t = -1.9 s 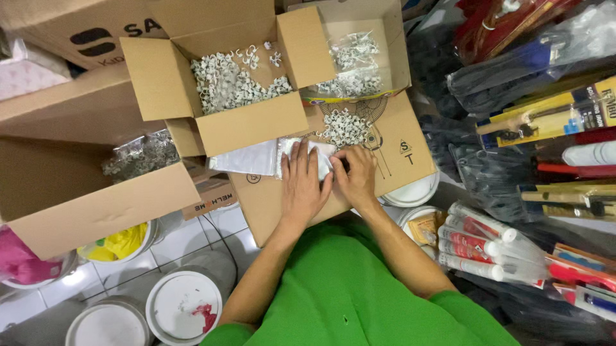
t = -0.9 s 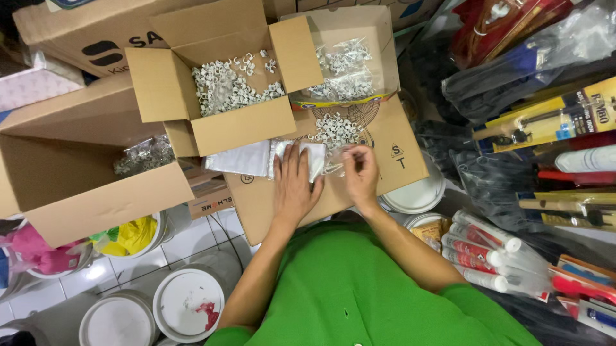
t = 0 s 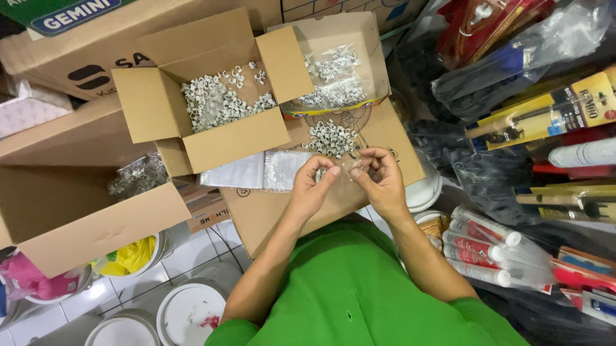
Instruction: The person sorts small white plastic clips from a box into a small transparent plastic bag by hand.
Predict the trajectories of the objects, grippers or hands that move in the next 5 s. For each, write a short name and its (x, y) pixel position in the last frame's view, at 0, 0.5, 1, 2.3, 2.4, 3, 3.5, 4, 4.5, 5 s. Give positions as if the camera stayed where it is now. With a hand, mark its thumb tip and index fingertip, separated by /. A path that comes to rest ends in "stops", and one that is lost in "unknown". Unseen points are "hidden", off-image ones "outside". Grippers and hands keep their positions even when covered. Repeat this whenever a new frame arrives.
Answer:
small clear plastic bag: (341, 179) (343, 172) (343, 176) (352, 193) (351, 195) (352, 177) (342, 164) (346, 171) (345, 171) (312, 167)
left hand: (337, 171)/(333, 171) (334, 167)/(334, 168) (335, 168)/(332, 167) (344, 179)/(347, 174) (351, 179)/(353, 172) (353, 184)/(357, 153) (343, 172)/(340, 147) (349, 183)/(350, 151) (344, 176)/(346, 151) (325, 169)/(312, 150)
right hand: (354, 171)/(362, 152) (352, 174)/(360, 154) (351, 172)/(356, 161) (362, 191)/(351, 192) (359, 196)/(349, 192) (360, 187)/(350, 186) (357, 185)/(348, 162) (346, 197)/(344, 185) (345, 187)/(345, 162) (369, 148)/(368, 137)

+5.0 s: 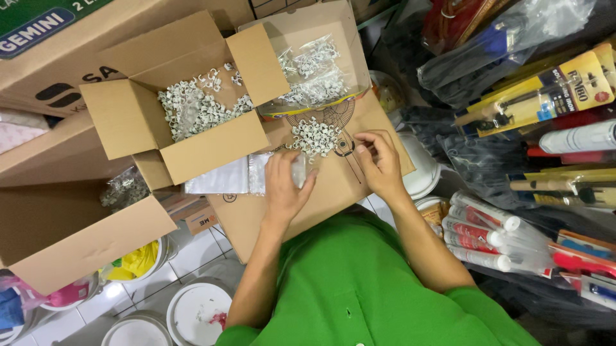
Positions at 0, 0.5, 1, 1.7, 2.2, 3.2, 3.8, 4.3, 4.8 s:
small white plastic clip: hidden hidden (335, 149) (310, 166) hidden hidden hidden hidden hidden
small white plastic clip: hidden hidden hidden hidden (338, 135) (315, 159) hidden hidden hidden
small white plastic clip: hidden hidden hidden hidden hidden hidden hidden (336, 141) (310, 161)
right hand: (358, 147)/(357, 135) (333, 153)/(334, 139) (338, 153)/(335, 143) (319, 169)/(317, 161) (349, 142)/(340, 125) (322, 162)/(318, 154) (335, 147)/(328, 127) (337, 145)/(337, 137) (313, 166)/(311, 154)

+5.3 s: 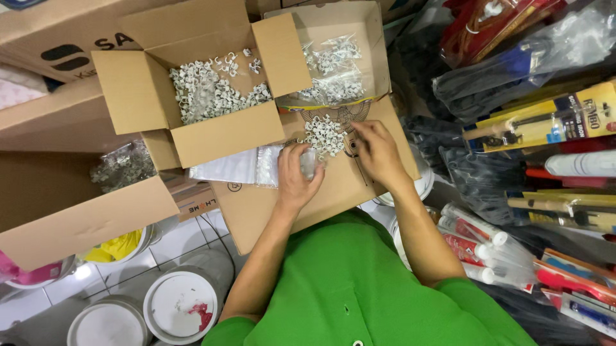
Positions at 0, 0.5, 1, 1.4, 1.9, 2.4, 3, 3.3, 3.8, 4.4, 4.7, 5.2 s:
small white plastic clip: hidden hidden hidden hidden hidden hidden hidden hidden hidden (340, 129) (352, 134) (321, 154)
right hand: (359, 141)/(353, 121) (346, 147)/(346, 137) (355, 149)/(351, 136) (345, 151)/(346, 144) (356, 142)/(351, 128) (343, 145)/(337, 133) (345, 145)/(344, 137) (351, 142)/(350, 136) (347, 144)/(344, 137) (339, 135)/(340, 125) (350, 139)/(354, 128) (332, 158)/(325, 148)

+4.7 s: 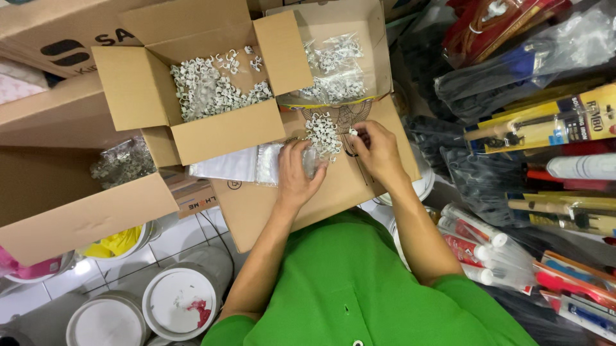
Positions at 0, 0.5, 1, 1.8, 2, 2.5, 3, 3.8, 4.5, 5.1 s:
small clear plastic bag: (311, 161) (311, 159) (308, 160) (316, 159) (314, 160) (317, 157) (315, 158) (315, 159) (327, 168) (337, 157)
small white plastic clip: (353, 132) (322, 151) hidden hidden hidden hidden hidden hidden hidden hidden
small white plastic clip: hidden hidden (340, 147) (333, 151) (318, 153) hidden hidden hidden hidden hidden
left hand: (323, 165)/(306, 141) (323, 164)/(306, 140) (316, 163)/(302, 140) (326, 166)/(310, 139) (324, 166)/(309, 139) (323, 164)/(309, 139) (322, 165)/(308, 140) (322, 166)/(306, 139) (321, 171)/(323, 161) (320, 151)/(325, 154)
right hand: (351, 137)/(355, 126) (333, 155)/(326, 146) (336, 152)/(337, 142) (335, 155)/(333, 146) (323, 160)/(318, 147) (341, 137)/(337, 123) (336, 139)/(338, 132) (329, 168)/(329, 155) (341, 169)/(340, 163) (357, 152)/(367, 140)

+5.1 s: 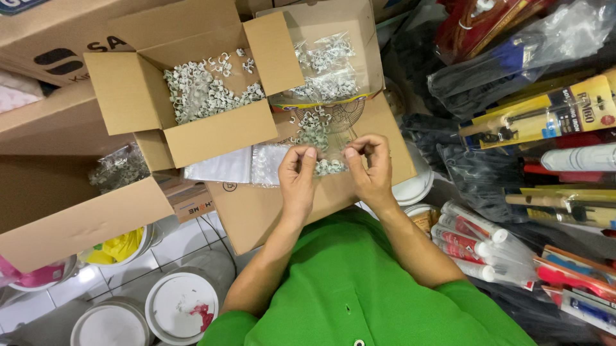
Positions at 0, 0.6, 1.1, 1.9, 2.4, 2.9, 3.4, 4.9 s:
small clear plastic bag: (329, 156) (327, 156) (338, 139) (348, 148) (351, 119) (338, 97) (340, 93) (344, 81)
left hand: (312, 151)/(317, 153) (310, 155)/(309, 149) (328, 161)/(328, 145) (342, 135)/(342, 138) (338, 115)/(330, 103) (328, 122)/(318, 102) (340, 124)/(331, 99) (313, 153)/(310, 137)
right hand: (348, 151)/(358, 138) (346, 154)/(342, 151) (351, 157)/(345, 141) (370, 131)/(367, 130) (361, 116)/(364, 98) (337, 97)/(343, 83) (353, 91)/(357, 80) (362, 118)/(362, 112)

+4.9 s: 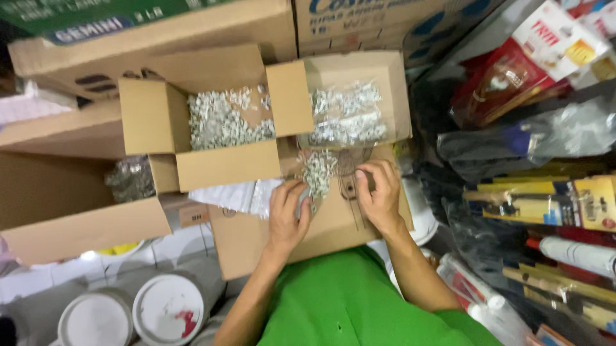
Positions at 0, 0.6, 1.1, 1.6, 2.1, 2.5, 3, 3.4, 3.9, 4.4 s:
small clear plastic bag: (279, 199) (279, 199) (279, 199) (279, 199) (279, 199) (281, 199) (322, 202) (300, 221) (296, 219) (292, 215)
left hand: (306, 199)/(304, 184) (299, 196)/(297, 180) (288, 203)/(281, 182) (289, 205)/(281, 181) (289, 207)/(282, 184) (285, 207)/(278, 185) (288, 213)/(278, 188) (311, 219)/(298, 188) (308, 221)/(288, 192) (307, 218)/(292, 189)
right hand: (360, 172)/(361, 167) (335, 190)/(336, 171) (307, 201)/(311, 195) (298, 199)/(303, 196) (293, 196)/(299, 189) (300, 195)/(304, 193) (345, 189)/(353, 184) (311, 213)/(319, 206) (304, 214)/(317, 200) (294, 219)/(299, 207)

